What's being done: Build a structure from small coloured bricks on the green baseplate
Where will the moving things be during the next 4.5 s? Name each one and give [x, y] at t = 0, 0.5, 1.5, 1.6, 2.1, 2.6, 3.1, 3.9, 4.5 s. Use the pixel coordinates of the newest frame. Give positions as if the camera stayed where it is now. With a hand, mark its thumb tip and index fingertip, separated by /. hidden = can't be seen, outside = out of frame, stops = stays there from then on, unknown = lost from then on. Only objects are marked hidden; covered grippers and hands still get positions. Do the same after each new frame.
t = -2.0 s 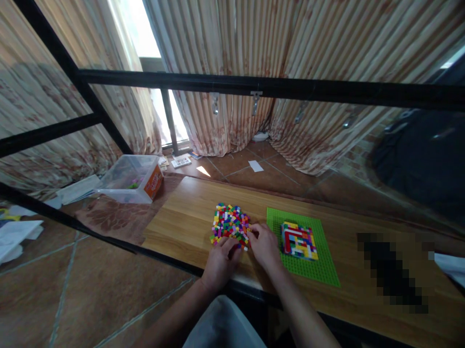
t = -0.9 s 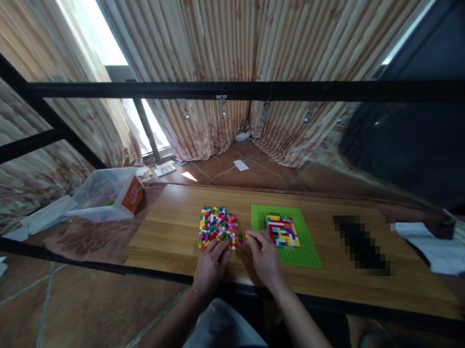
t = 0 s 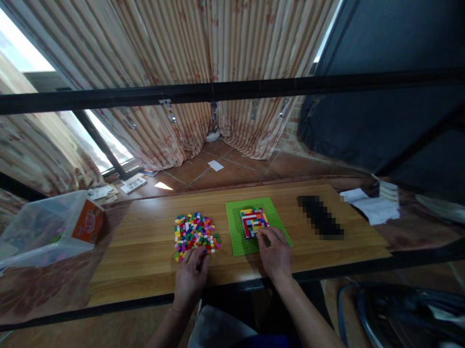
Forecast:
small pale pink brick: hidden hidden hidden hidden hidden [215, 246] [241, 248] [262, 240] [256, 230]
right hand: [261, 234]/[257, 232] [259, 234]/[259, 230] [262, 225]/[266, 218] [262, 225]/[266, 217] [262, 231]/[269, 222] [217, 249]/[215, 246] [244, 252]/[240, 248] [265, 243]/[262, 239] [259, 233]/[258, 231]

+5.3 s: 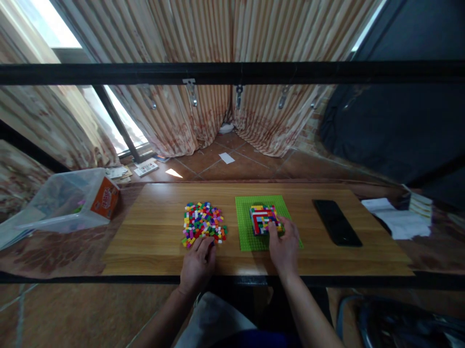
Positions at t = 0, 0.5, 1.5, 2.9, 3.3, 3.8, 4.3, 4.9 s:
small light-coloured brick: hidden hidden [223, 237] [267, 230] [267, 231] [268, 229] hidden hidden
right hand: [273, 224]/[276, 217] [270, 224]/[273, 217] [226, 238]/[222, 239] [270, 232]/[266, 229] [271, 231]/[276, 221] [270, 230]/[277, 218] [246, 247]/[245, 242] [225, 246]/[222, 247]

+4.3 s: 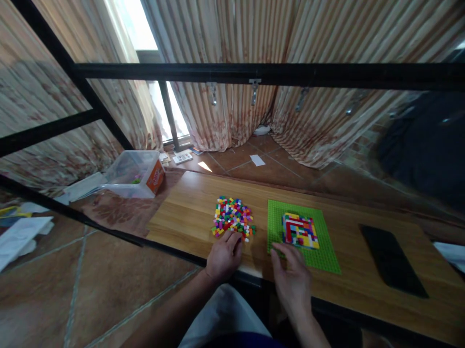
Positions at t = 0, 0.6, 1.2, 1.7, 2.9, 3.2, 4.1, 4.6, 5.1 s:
small white brick: [246, 240] [251, 241] [300, 235] [298, 235] hidden hidden hidden hidden hidden
small green brick: hidden hidden hidden hidden [254, 231] [254, 231] [253, 234] [279, 247] [298, 240]
right hand: [275, 251]/[274, 245] [253, 244]/[249, 244] [306, 240]/[299, 235] [302, 238]/[298, 231] [303, 235]/[309, 227] [293, 242]/[294, 231] [258, 235]/[248, 233] [284, 251]/[277, 245] [304, 242]/[299, 238]

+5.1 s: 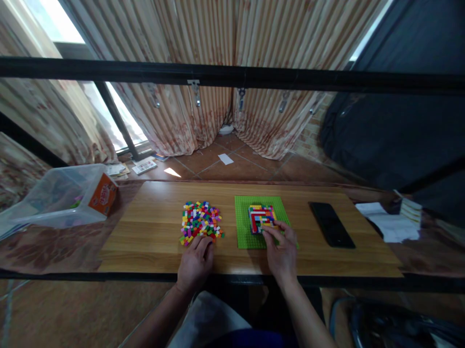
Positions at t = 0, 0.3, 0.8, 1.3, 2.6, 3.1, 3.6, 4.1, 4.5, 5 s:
small dark green brick: [223, 236] [223, 236] [223, 236] [223, 236] [229, 239] [272, 233] [260, 226] hidden hidden hidden
right hand: [266, 232]/[263, 228] [267, 231]/[263, 229] [272, 229]/[274, 221] [266, 225]/[271, 216] [232, 241]/[229, 237] [274, 235]/[272, 230] [264, 226]/[259, 226] [259, 228]/[255, 225] [261, 229]/[258, 221] [261, 231]/[254, 222]

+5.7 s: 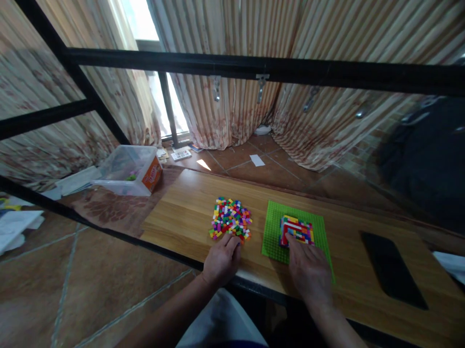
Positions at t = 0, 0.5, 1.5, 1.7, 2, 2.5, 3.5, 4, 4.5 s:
small lime green brick: hidden hidden hidden hidden hidden hidden [247, 259] [281, 253] [294, 231]
small red brick: hidden hidden hidden hidden hidden hidden hidden [243, 253] [233, 243]
left hand: [238, 246]/[242, 246] [238, 246]/[241, 246] [230, 244]/[236, 239] [229, 248]/[237, 241] [216, 250]/[223, 239] [209, 244]/[216, 227] [251, 265]/[250, 262] [247, 257]/[242, 256] [232, 246]/[233, 244]
right hand: [292, 250]/[284, 235] [294, 248]/[288, 235] [260, 267]/[255, 260] [243, 256]/[239, 255] [244, 249]/[241, 249] [241, 241]/[238, 241] [250, 261]/[244, 256] [285, 260]/[278, 251] [299, 241]/[290, 233]

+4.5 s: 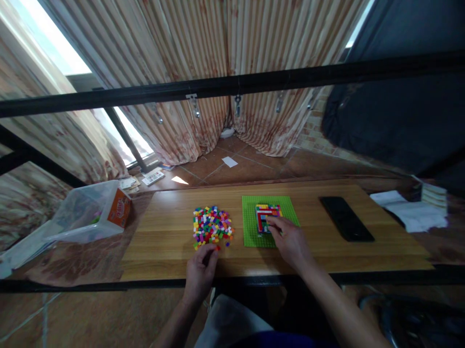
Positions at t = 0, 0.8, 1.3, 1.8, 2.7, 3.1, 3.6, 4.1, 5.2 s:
small lime green brick: [266, 218] [257, 212] hidden hidden hidden hidden hidden hidden hidden
small red brick: [218, 248] [218, 249] [218, 250] [218, 249] [259, 234] [266, 227] [266, 225] hidden hidden
left hand: [217, 252]/[218, 250] [217, 253]/[219, 251] [216, 253]/[219, 251] [217, 253]/[220, 251] [257, 238]/[262, 239] [266, 229]/[268, 230] [266, 229]/[268, 230] [266, 230]/[269, 229] [262, 228]/[268, 220]
right hand: [272, 225]/[263, 221] [270, 222]/[257, 216] [269, 223]/[268, 216] [269, 223]/[269, 216] [303, 233]/[299, 231] [303, 238]/[298, 235] stops

